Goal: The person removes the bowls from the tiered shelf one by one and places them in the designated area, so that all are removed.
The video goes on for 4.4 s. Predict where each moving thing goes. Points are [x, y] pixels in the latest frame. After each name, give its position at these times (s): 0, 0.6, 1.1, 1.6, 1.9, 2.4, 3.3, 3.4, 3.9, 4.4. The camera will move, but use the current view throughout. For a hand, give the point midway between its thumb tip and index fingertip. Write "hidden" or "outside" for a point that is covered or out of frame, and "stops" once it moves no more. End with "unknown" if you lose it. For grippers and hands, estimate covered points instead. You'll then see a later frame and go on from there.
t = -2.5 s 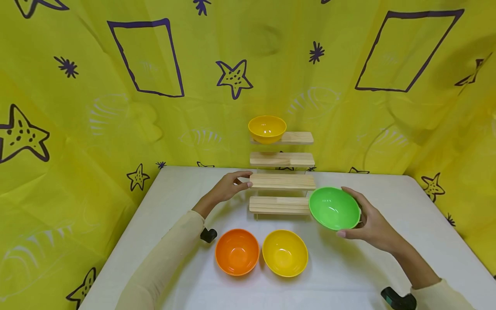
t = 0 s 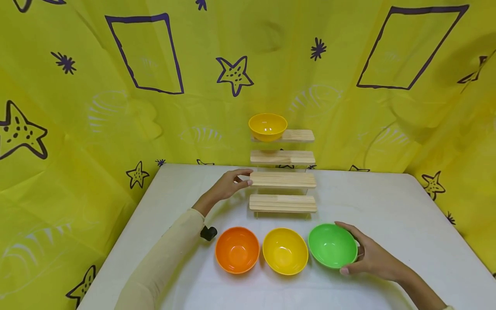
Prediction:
right hand: [342, 245] [343, 250] [343, 250] [350, 249] [357, 236] [357, 205] [321, 169] [318, 166] [307, 150] [298, 137]

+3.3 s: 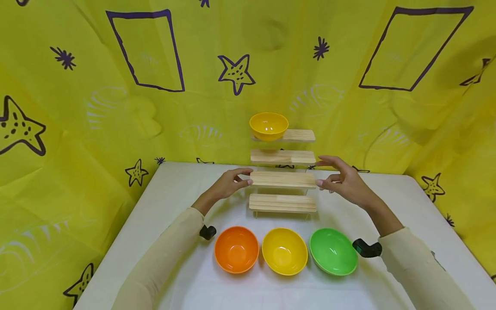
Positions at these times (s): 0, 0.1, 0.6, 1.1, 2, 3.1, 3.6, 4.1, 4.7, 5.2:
yellow plastic bowl: [269, 127] [269, 127] [269, 127] [269, 127] [269, 127] [269, 126] [271, 126] [276, 127] [287, 130] [294, 133]
right hand: [322, 170] [319, 166] [309, 150] [300, 137] [285, 124] [278, 123] [280, 123] [285, 124] [297, 128] [304, 132]

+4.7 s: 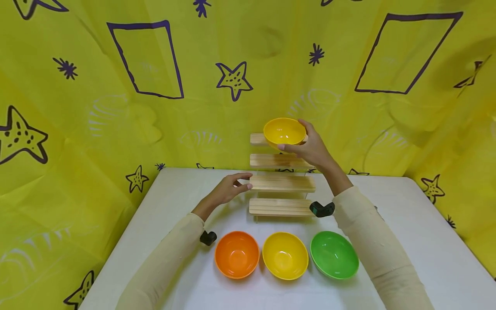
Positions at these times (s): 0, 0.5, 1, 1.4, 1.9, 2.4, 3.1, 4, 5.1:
yellow plastic bowl: [284, 133] [292, 137] [296, 147] [300, 158] [311, 170] [327, 183] [338, 197] [362, 220] [381, 247]
right hand: [294, 131] [302, 136] [307, 146] [311, 157] [321, 170] [337, 183] [348, 198] [372, 222] [393, 245]

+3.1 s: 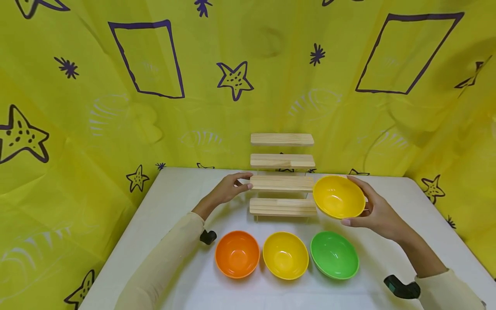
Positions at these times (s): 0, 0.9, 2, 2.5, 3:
yellow plastic bowl: [339, 197] [362, 220] [382, 247] [381, 252] [382, 252]
right hand: [349, 198] [373, 222] [393, 245] [394, 252] [392, 251]

